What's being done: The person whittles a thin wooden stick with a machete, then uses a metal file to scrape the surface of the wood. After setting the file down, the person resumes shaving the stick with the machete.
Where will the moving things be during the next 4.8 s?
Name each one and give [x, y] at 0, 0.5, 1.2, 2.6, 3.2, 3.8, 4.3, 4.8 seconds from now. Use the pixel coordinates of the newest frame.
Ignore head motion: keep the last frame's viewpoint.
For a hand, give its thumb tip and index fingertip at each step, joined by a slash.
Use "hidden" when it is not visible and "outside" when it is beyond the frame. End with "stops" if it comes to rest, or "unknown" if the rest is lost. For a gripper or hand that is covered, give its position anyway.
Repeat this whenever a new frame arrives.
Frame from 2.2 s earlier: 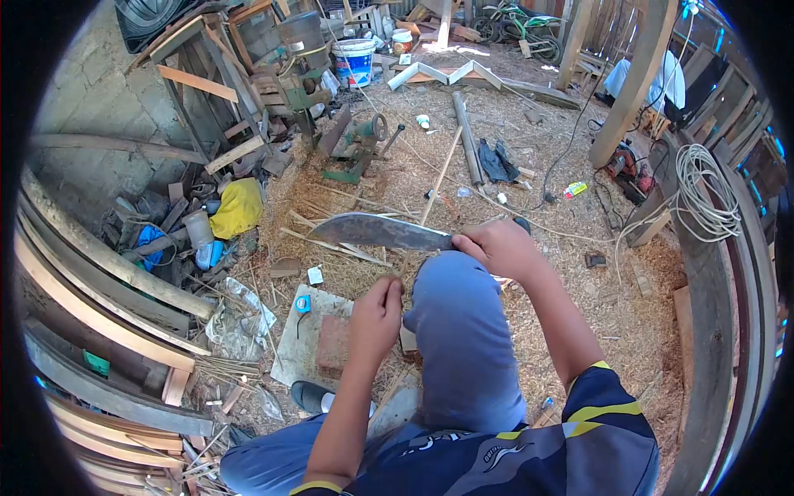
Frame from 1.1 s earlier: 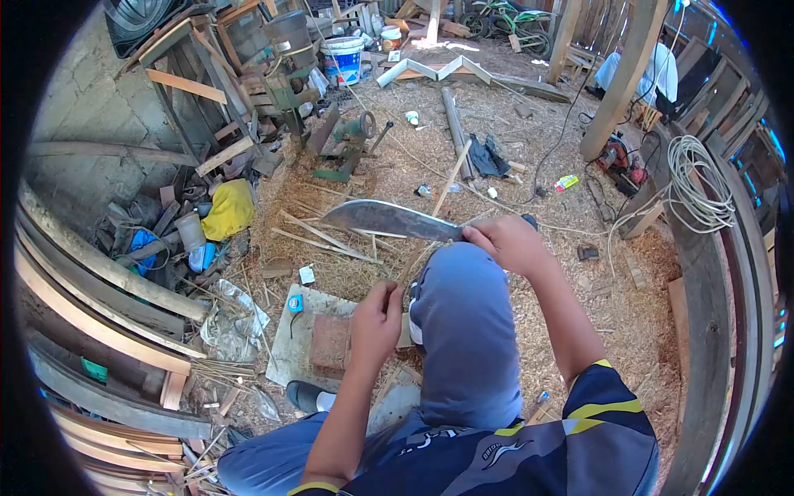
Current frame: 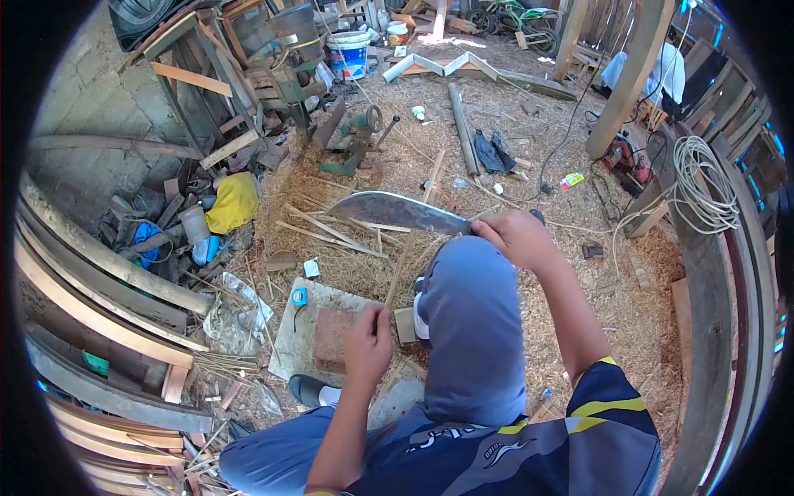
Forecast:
machete: [417, 216] [404, 225] [423, 211] [399, 227] [418, 210] [428, 199] [406, 230] [404, 233]
thin wooden stick: [413, 232] [431, 199] [413, 230] [417, 199] [386, 286] [395, 235] [433, 179] [432, 174]
left hand: [386, 312]/[384, 313] [404, 268]/[403, 276] [391, 310]/[392, 313] [390, 277]/[389, 280] [354, 362]/[354, 364] [384, 291]/[393, 295] [411, 250]/[418, 256] [414, 248]/[421, 264]
right hand: [476, 227]/[483, 236] [460, 229]/[471, 235] [480, 228]/[486, 235] [455, 229]/[468, 234] [474, 226]/[480, 234] [480, 226]/[484, 240] [461, 226]/[473, 228] [457, 228]/[471, 229]

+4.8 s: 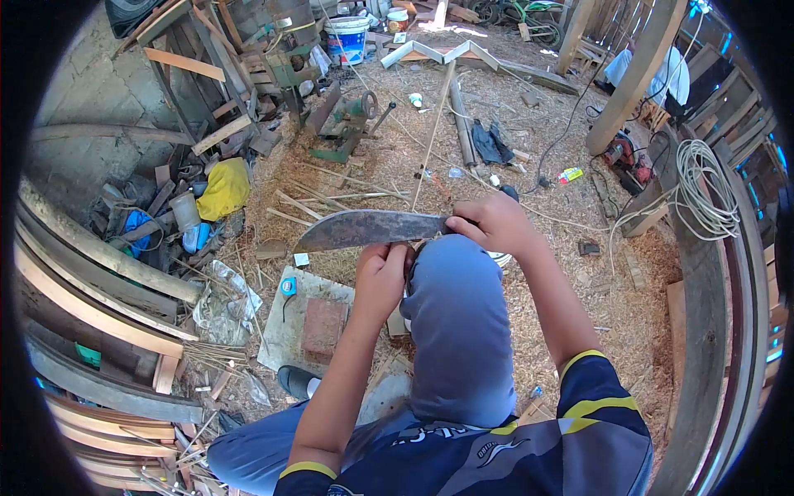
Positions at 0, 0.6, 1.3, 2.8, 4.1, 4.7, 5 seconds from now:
machete: [395, 227] [390, 223] [393, 226] [431, 179] [424, 206] [401, 218] [435, 201]
thin wooden stick: [426, 165] [424, 160] [424, 163] [380, 254] [389, 284] [418, 188] [384, 284]
left hand: [404, 243]/[411, 260] [402, 243]/[404, 241] [401, 242]/[402, 248] [367, 309]/[376, 320] [366, 342]/[369, 351] [387, 278]/[388, 287] [354, 351]/[357, 356]
right hand: [450, 224]/[465, 225] [451, 223]/[462, 226] [451, 222]/[464, 226] [474, 219]/[478, 233] [480, 221]/[485, 228] [462, 223]/[471, 229] [487, 221]/[492, 230]

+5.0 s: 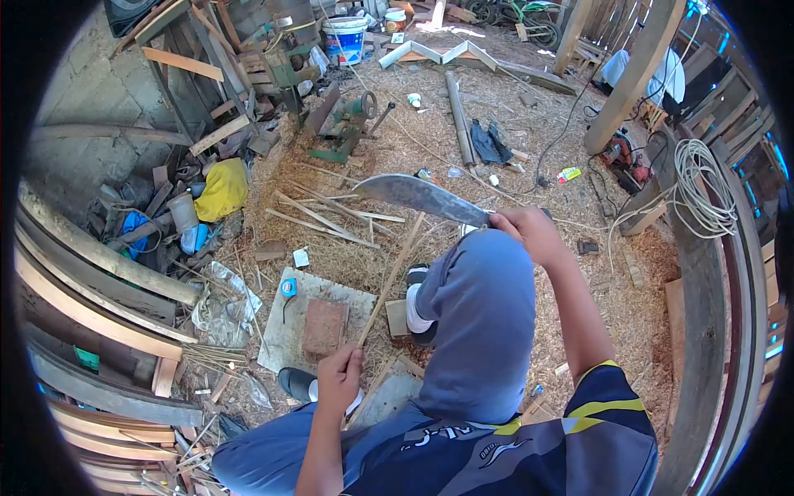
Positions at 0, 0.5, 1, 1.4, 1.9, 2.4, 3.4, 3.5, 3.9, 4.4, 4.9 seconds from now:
machete: [439, 201] [400, 218] [420, 212] [417, 210] [411, 216] [425, 215] [415, 209] [410, 212] [403, 219] [416, 218] [419, 209]
thin wooden stick: [388, 284] [434, 167] [395, 257] [399, 252] [424, 189] [388, 272] [420, 197] [412, 191] [435, 183] [416, 247] [384, 275]
left hand: [359, 351]/[362, 357] [410, 246]/[407, 249] [368, 333]/[368, 335] [375, 328]/[373, 334] [402, 266]/[402, 264] [367, 336]/[367, 336] [395, 276]/[398, 276] [397, 268]/[402, 269] [410, 244]/[418, 256] [390, 309]/[396, 324] [370, 326]/[378, 340]
right hand: [491, 220]/[496, 230] [462, 225]/[469, 228] [481, 222]/[488, 229] [476, 222]/[483, 228] [472, 223]/[481, 228] [484, 217]/[493, 225] [476, 222]/[484, 231] [471, 223]/[481, 230] [464, 224]/[472, 228] [476, 220]/[483, 228] [477, 224]/[482, 229]

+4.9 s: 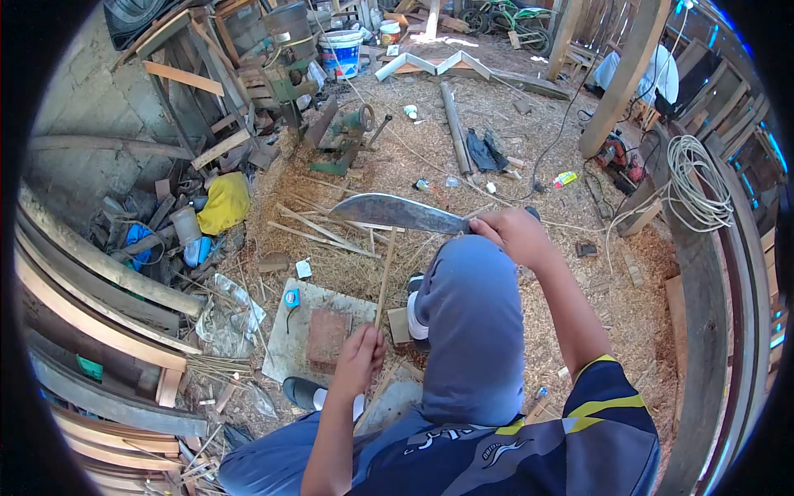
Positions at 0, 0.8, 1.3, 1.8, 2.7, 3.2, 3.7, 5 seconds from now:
thin wooden stick: [385, 280] [406, 276] [429, 227] [407, 273] [419, 238] [405, 275] [398, 274] [409, 269]
left hand: [373, 329]/[380, 343] [387, 331]/[390, 341] [402, 289]/[408, 300] [382, 337]/[383, 341] [394, 298]/[394, 299] [388, 333]/[389, 335] [382, 333]/[385, 334] [388, 327]/[393, 335]

